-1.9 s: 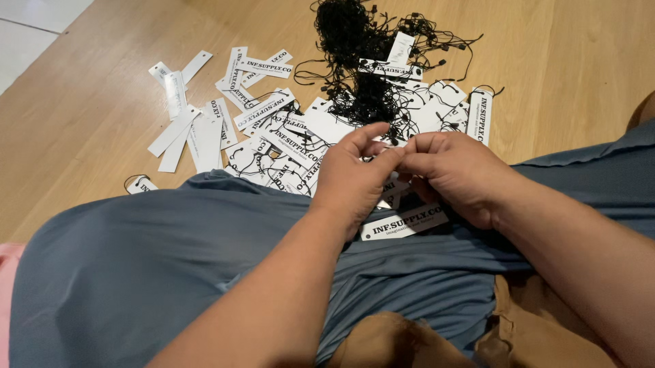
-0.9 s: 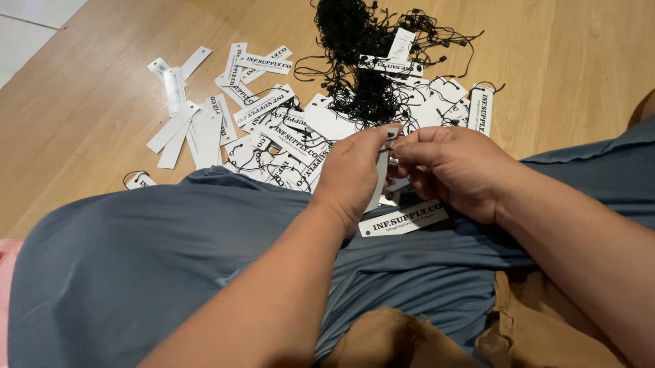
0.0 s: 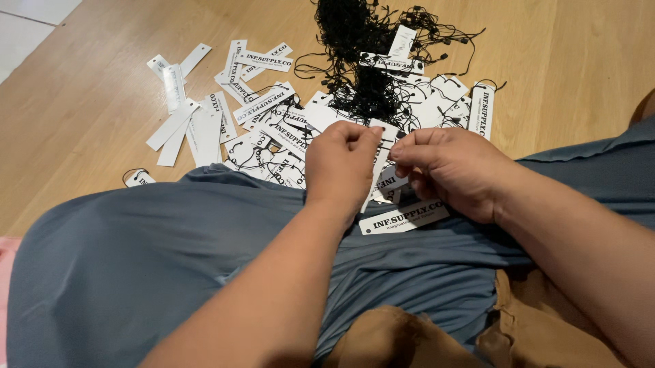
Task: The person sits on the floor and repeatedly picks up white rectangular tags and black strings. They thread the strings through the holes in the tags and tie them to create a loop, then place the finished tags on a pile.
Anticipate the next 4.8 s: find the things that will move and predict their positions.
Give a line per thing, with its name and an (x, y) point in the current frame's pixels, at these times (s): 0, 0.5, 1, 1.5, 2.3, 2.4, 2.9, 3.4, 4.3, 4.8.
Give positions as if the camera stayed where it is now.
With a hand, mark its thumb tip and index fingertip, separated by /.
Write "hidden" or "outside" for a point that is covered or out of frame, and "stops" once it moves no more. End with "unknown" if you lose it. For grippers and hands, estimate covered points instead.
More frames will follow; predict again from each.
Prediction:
white rectangular tag: (378, 166) (399, 160) (403, 157) (402, 158) (399, 160) (400, 161) (376, 154) (382, 165) (362, 161) (362, 161)
black string with clasp: (386, 149) (412, 135) hidden hidden (408, 141) (408, 142) (386, 133) (391, 139) hidden hidden
left hand: (378, 131)/(376, 139) (408, 137)/(405, 140) (414, 142)/(406, 145) (420, 139)/(410, 141) (407, 145)/(402, 139) (405, 146)/(398, 139) (369, 135)/(371, 131) (378, 142)/(380, 138) (343, 138)/(341, 136) (338, 135)/(334, 131)
right hand: (391, 155)/(396, 161) (397, 148)/(402, 155) (394, 152)/(399, 156) (389, 151)/(400, 157) (398, 149)/(403, 156) (400, 152)/(403, 156) (399, 134)/(397, 145) (397, 142)/(395, 147) (400, 149)/(397, 148) (399, 154)/(396, 155)

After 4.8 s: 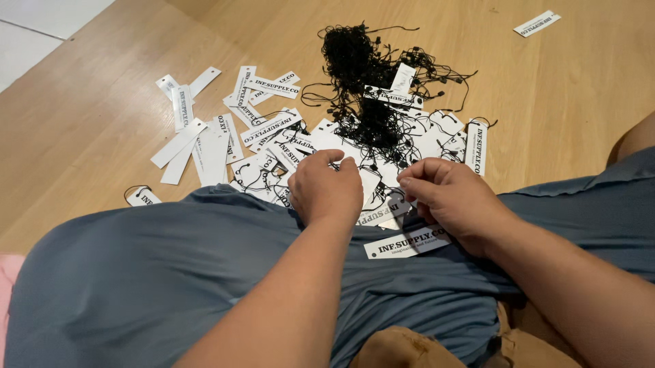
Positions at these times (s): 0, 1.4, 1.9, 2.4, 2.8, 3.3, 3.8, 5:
white rectangular tag: hidden hidden (209, 97) (267, 97) (270, 98) (372, 137) (380, 160) (368, 195)
white rectangular tag: hidden hidden (209, 97) (266, 98) (268, 98) (370, 138) (378, 161) (366, 195)
black string with clasp: hidden hidden hidden hidden (346, 113) hidden hidden (418, 187)
left hand: (346, 163)/(341, 159) (210, 169)/(201, 165) (220, 119)/(208, 116) (271, 124)/(275, 129) (269, 118)/(267, 104) (386, 148)/(379, 175) (397, 169)/(392, 180) (380, 187)/(375, 205)
right hand: (403, 184)/(400, 184) (372, 137)/(368, 140) (339, 118)/(343, 117) (318, 100)/(324, 102) (343, 87)/(344, 95) (380, 168)/(374, 170) (391, 191)/(391, 196) (450, 186)/(455, 191)

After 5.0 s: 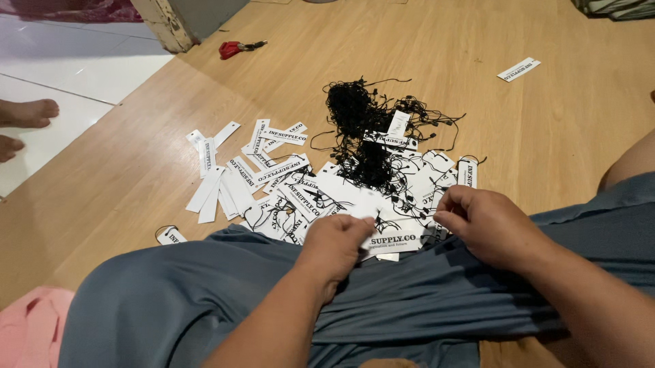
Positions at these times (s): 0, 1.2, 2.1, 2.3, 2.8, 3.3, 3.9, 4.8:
white rectangular tag: (363, 227) (386, 248) (404, 215) (406, 215) (400, 228) (396, 230) (395, 232) (370, 253)
white rectangular tag: (361, 227) (384, 248) (388, 215) (388, 214) (367, 191) (385, 221) (373, 220) (358, 221)
black string with clasp: (409, 219) (396, 240) hidden hidden hidden hidden hidden (392, 223)
left hand: (373, 219)/(371, 236) (395, 240)/(386, 252) (397, 250)/(393, 223) (403, 248)/(394, 225) (358, 220)/(327, 167) (385, 222)/(396, 215) (407, 231)/(395, 228) (382, 219)/(384, 220)
right hand: (440, 217)/(445, 221) (395, 245)/(384, 233) (398, 224)/(412, 233) (398, 226)/(413, 234) (396, 221)/(408, 230) (391, 230)/(404, 237) (398, 226)/(408, 236) (399, 224)/(391, 218)

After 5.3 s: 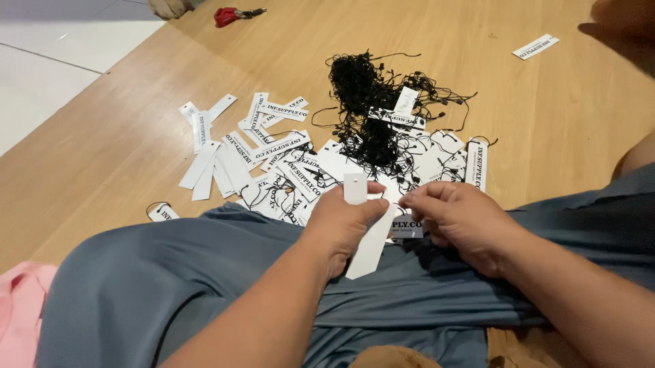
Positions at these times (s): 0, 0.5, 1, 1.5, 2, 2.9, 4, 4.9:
black string with clasp: (397, 202) (394, 201) (388, 209) (387, 205) (393, 199) (398, 191) stops
left hand: (389, 205)/(383, 195) (391, 206)/(383, 199) (388, 201)/(380, 203) (388, 204)/(385, 202) (390, 200)/(392, 194) (403, 200)/(399, 190) (393, 192)/(392, 185) (396, 195)/(395, 188)
right hand: (406, 198)/(403, 204) (405, 212)/(398, 201) (399, 211)/(395, 213) (396, 206)/(395, 208) (398, 202)/(402, 208) (404, 198)/(404, 208) (391, 197)/(392, 206) (399, 202)/(397, 207)

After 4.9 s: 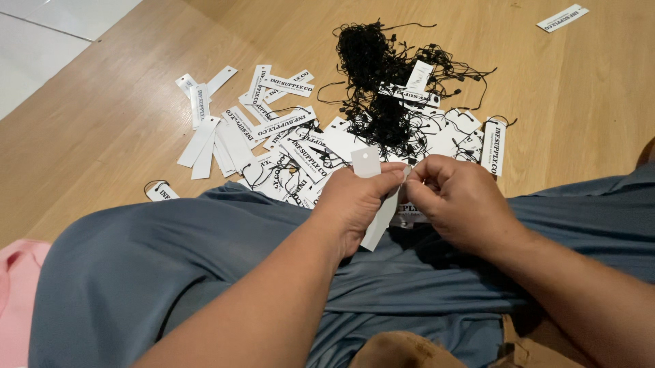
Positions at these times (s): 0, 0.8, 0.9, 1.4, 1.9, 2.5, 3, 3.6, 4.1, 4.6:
white rectangular tag: (381, 217) (382, 217) (380, 218) (378, 227) (396, 227) (373, 202) (381, 196) (380, 215) (385, 205) (397, 210)
white rectangular tag: (366, 172) (362, 169) (362, 170) (374, 175) (373, 220) (350, 178) (356, 174) (361, 172) (365, 170) (376, 175)
left hand: (411, 176)/(408, 170) (411, 178)/(397, 161) (411, 177)/(395, 161) (396, 178)/(397, 156) (407, 175)/(405, 175) (381, 181)/(375, 164) (385, 170)/(378, 161) (403, 163)/(405, 177) (401, 157)/(391, 164) (419, 161)/(408, 175)
right hand: (412, 184)/(409, 189) (410, 178)/(405, 183) (412, 181)/(408, 184) (399, 178)/(395, 182) (405, 184)/(402, 186) (416, 166)/(414, 164) (407, 188)/(403, 186) (399, 179)/(390, 179) (405, 172)/(403, 170) (406, 173)/(406, 171)

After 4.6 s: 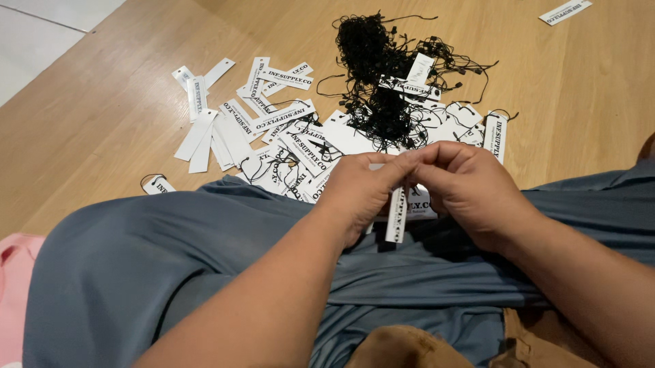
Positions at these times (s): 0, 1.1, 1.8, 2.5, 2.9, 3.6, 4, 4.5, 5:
white rectangular tag: (397, 204) (388, 204) (395, 206) (388, 183) (396, 201) (389, 195) (402, 184) (419, 164) (413, 167)
white rectangular tag: (376, 169) hidden hidden hidden hidden hidden hidden (382, 180) (357, 152)
black string with clasp: hidden (404, 165) (403, 160) (402, 156) (405, 157) (410, 158) (411, 150) (434, 130) (417, 134)
left hand: (419, 154)/(408, 169) (400, 154)/(411, 176) (412, 140)/(422, 176) (388, 144)/(392, 157) (414, 149)/(418, 178) (403, 145)/(409, 170) (398, 141)/(396, 160) (395, 199)/(390, 190) (361, 153)/(376, 154)
right hand: (406, 166)/(406, 165) (402, 170)/(408, 174) (395, 175)/(407, 182) (405, 171)/(407, 173) (400, 159)/(407, 178) (401, 168)/(408, 175) (412, 164)/(421, 169) (431, 142)/(447, 150) (427, 145)/(445, 122)

